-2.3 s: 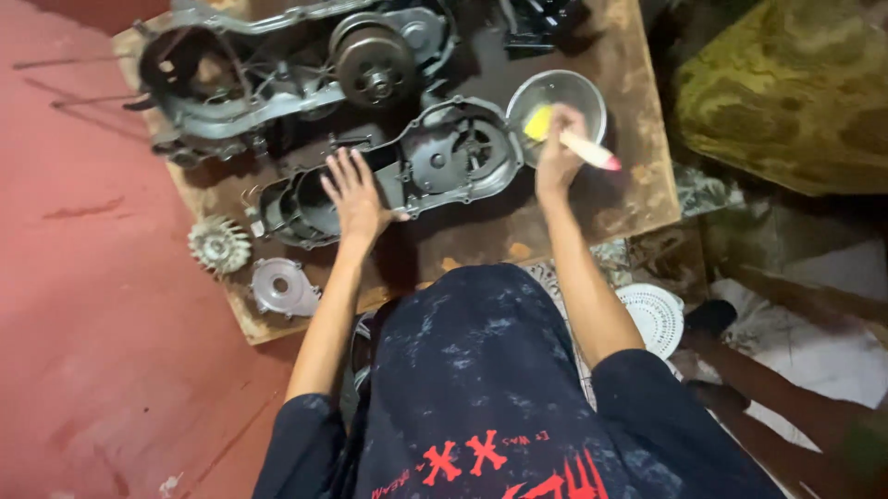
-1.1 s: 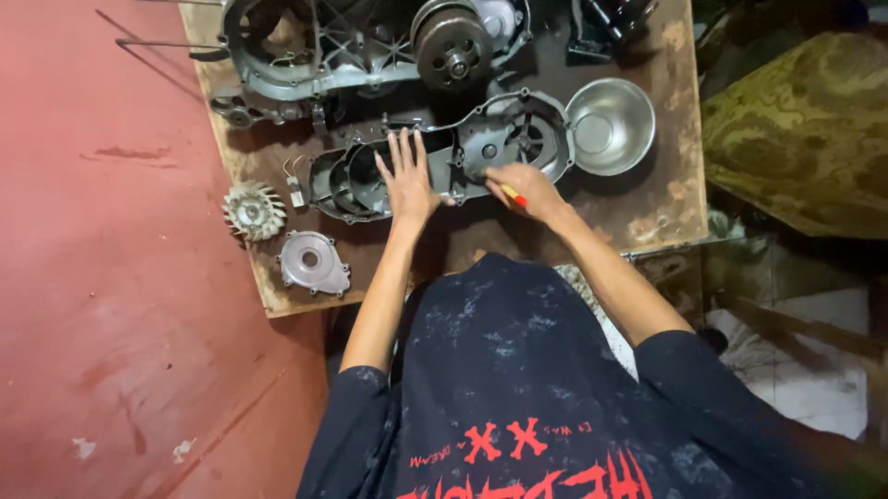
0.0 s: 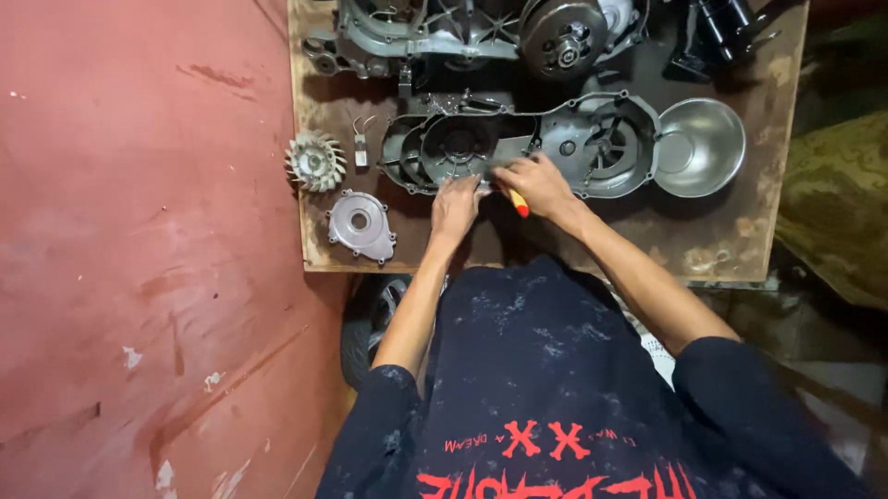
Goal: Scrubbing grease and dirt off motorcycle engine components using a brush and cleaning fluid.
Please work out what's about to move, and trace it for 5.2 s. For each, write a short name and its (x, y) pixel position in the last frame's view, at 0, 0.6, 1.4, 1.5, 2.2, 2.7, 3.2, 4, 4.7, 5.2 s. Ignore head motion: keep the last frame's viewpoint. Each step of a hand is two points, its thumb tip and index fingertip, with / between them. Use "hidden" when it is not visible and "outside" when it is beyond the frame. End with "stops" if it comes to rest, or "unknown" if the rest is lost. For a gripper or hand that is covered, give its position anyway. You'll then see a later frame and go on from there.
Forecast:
wooden paintbrush with red tip: (512, 195) (514, 180) (501, 180) (515, 158) (448, 164) (457, 160) (460, 132) (476, 137) (493, 171) (504, 181)
left hand: (483, 192)/(480, 181) (477, 195)/(472, 179) (480, 192)/(472, 179) (458, 189)/(446, 162) (449, 186)/(409, 150) (449, 186)/(409, 151) (450, 188)/(409, 153) (449, 188)/(411, 152) (447, 185)/(407, 148) (447, 185)/(409, 137)
right hand: (509, 179)/(500, 164) (507, 174)/(502, 163) (495, 170)/(493, 159) (494, 168)/(493, 155) (439, 148)/(441, 142) (453, 167)/(441, 153) (442, 147)/(440, 143) (456, 132)/(450, 135) (494, 175)/(484, 163) (498, 178)/(491, 163)

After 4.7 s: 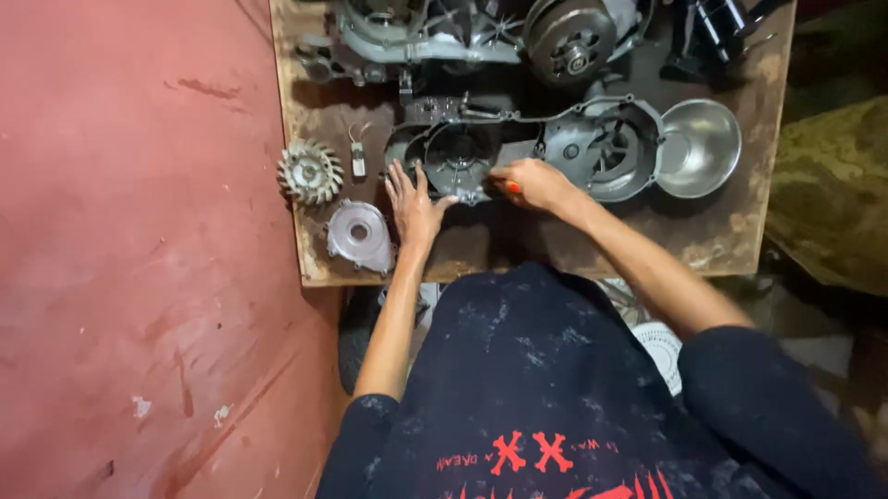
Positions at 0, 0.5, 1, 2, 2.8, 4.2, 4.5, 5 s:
wooden paintbrush with red tip: (502, 184) (516, 198) (607, 158) (559, 177) (572, 191) (389, 222) (405, 210) (619, 218)
small round silver gearbox cover: (359, 236) (359, 236) (359, 236) (359, 236) (359, 236) (362, 226) (369, 221) (393, 213)
left hand: (455, 198)/(414, 161) (456, 199)/(418, 152) (501, 192)/(498, 128) (502, 195)/(496, 115) (509, 193)/(477, 155) (360, 239)/(338, 254) (366, 229)/(355, 240) (375, 222)/(393, 210)
right hand: (504, 189)/(493, 176) (510, 194)/(503, 179) (587, 143)/(586, 134) (559, 159)/(553, 149) (571, 173)/(569, 164) (388, 236)/(379, 204) (397, 227)/(393, 207) (590, 213)/(588, 214)

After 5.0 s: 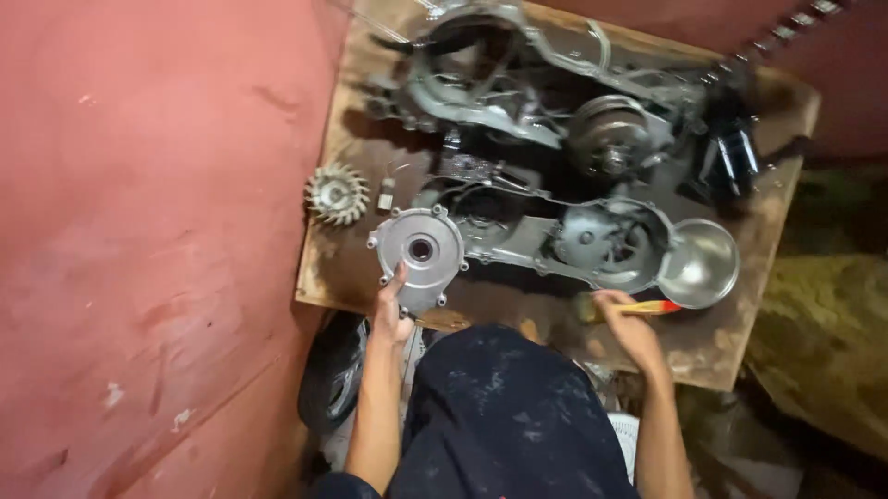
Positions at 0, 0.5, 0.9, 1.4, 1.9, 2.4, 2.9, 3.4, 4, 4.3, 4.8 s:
wooden paintbrush with red tip: (627, 308) (696, 247) (754, 306) (724, 337) (697, 350) (724, 313) (763, 310) (780, 358) (745, 339) (728, 345) (724, 333)
small round silver gearbox cover: (419, 256) (655, 262) (718, 293) (693, 291) (677, 285) (668, 289) (684, 310) (691, 310) (675, 285) (680, 282) (685, 271)
left hand: (402, 263)/(418, 253) (594, 232)/(630, 237) (628, 243)/(685, 252) (617, 239)/(666, 245) (598, 232)/(649, 254) (596, 229)/(651, 235) (603, 247)/(662, 263) (604, 242)/(674, 251) (593, 228)/(656, 223) (594, 225)/(663, 223) (567, 219)/(657, 213)
right hand: (601, 298)/(598, 297) (688, 240)/(693, 236) (746, 276)/(749, 266) (699, 311)/(717, 296) (689, 311)/(698, 300) (723, 271)/(727, 250) (740, 274)/(753, 254) (717, 338)/(722, 310) (748, 296)/(751, 279) (741, 291)/(741, 272) (727, 292)/(738, 275)

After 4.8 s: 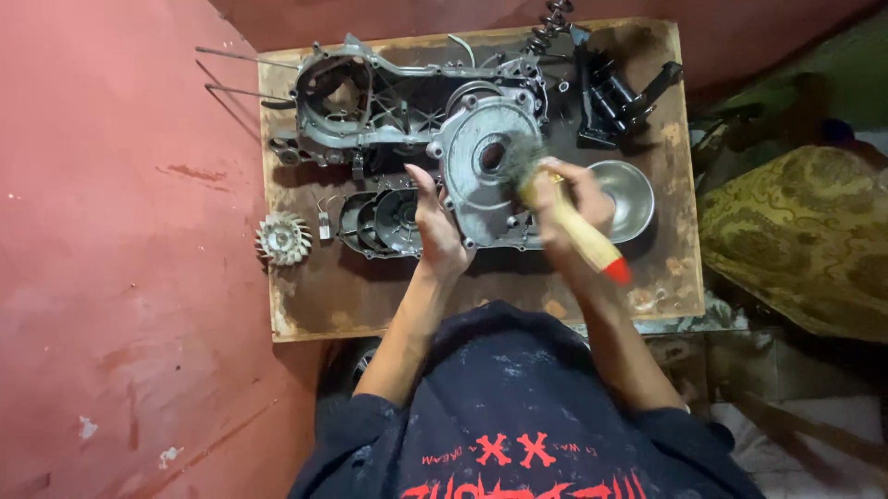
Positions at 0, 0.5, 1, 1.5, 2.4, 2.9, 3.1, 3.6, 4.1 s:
wooden paintbrush with red tip: (566, 216) (555, 169) (537, 200) (597, 227) (548, 230) (537, 241) (539, 252) (530, 253) (534, 233)
small round silver gearbox cover: (490, 168) (487, 177) (484, 185) (476, 191) (498, 177) (498, 190) (496, 192) (506, 194) (509, 192)
left hand: (408, 167)/(482, 143) (422, 162)/(479, 144) (429, 169)/(490, 161) (450, 170)/(475, 165) (414, 171)/(498, 160) (412, 177)/(499, 174) (410, 176)/(482, 143) (445, 183)/(496, 167) (453, 173)/(492, 171)
right hand: (550, 180)/(554, 165) (522, 147)/(518, 142) (492, 191)/(489, 167) (567, 199)/(569, 187) (517, 205)/(519, 186) (498, 226)/(500, 202) (510, 205)/(518, 181) (512, 193)/(514, 177) (522, 177)/(527, 165)

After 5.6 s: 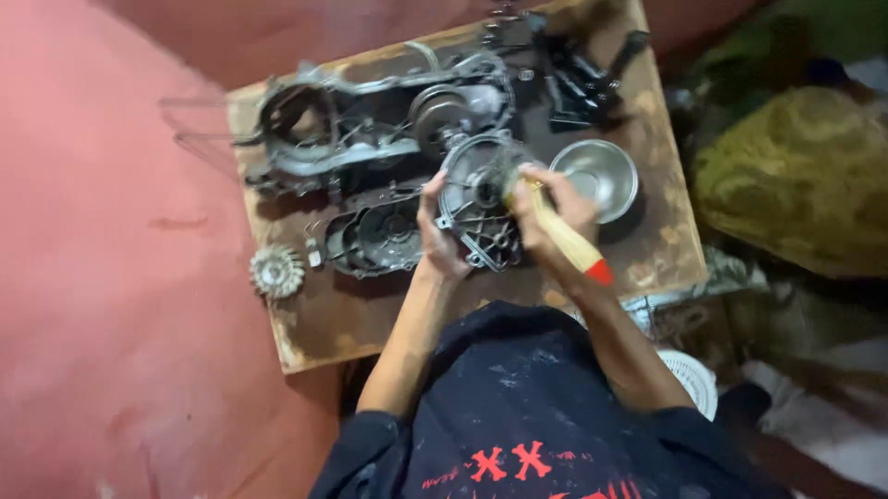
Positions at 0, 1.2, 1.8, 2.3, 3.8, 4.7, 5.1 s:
wooden paintbrush with red tip: (552, 225) (561, 218) (535, 257) (531, 262) (503, 219) (531, 256) (541, 216)
small round silver gearbox cover: (484, 195) (478, 199) (449, 201) (424, 188) (453, 207) (436, 194) (449, 193)
left hand: (436, 175)/(479, 159) (425, 176)/(477, 159) (389, 182)/(456, 150) (350, 175)/(425, 130) (405, 181)/(446, 160) (370, 176)/(429, 137) (387, 179)/(434, 151)
right hand: (515, 198)/(513, 184) (517, 203)/(514, 191) (497, 233)/(492, 217) (494, 227)/(489, 213) (464, 183)/(455, 164) (493, 212)/(492, 203) (490, 192)/(482, 187)

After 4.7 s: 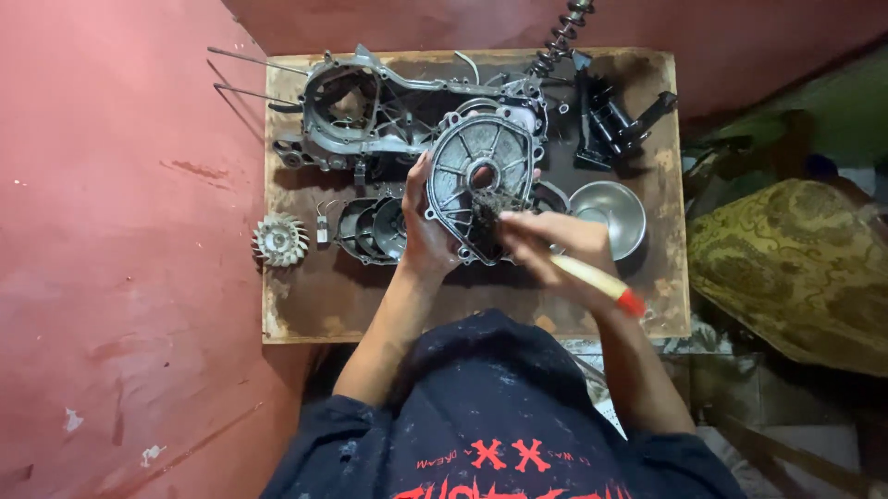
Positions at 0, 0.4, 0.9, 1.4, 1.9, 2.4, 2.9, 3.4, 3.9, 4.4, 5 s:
wooden paintbrush with red tip: (558, 261) (582, 220) (576, 200) (589, 208) (591, 218) (594, 212) (598, 204) (579, 200) (560, 260) (600, 229) (589, 253)
small round silver gearbox cover: (481, 183) (493, 185) (498, 194) (496, 179) (485, 170) (491, 171) (497, 174) (506, 190) (501, 172) (497, 176) (509, 185)
left hand: (425, 152)/(486, 129) (438, 160)/(486, 144) (455, 163)/(499, 153) (438, 151)/(475, 129) (420, 144)/(468, 119) (428, 143)/(475, 118) (434, 143)/(480, 124) (466, 163)/(510, 148) (445, 152)/(503, 127) (436, 146)/(479, 126) (455, 155)/(504, 141)
right hand: (529, 212)/(529, 204) (538, 189)/(530, 184) (538, 196)/(530, 199) (551, 193)/(542, 193) (548, 203)/(543, 188) (554, 191)/(548, 183) (545, 183)/(539, 172) (526, 194)/(522, 170) (503, 256)/(496, 237) (545, 211)/(540, 196) (561, 210)/(565, 197)

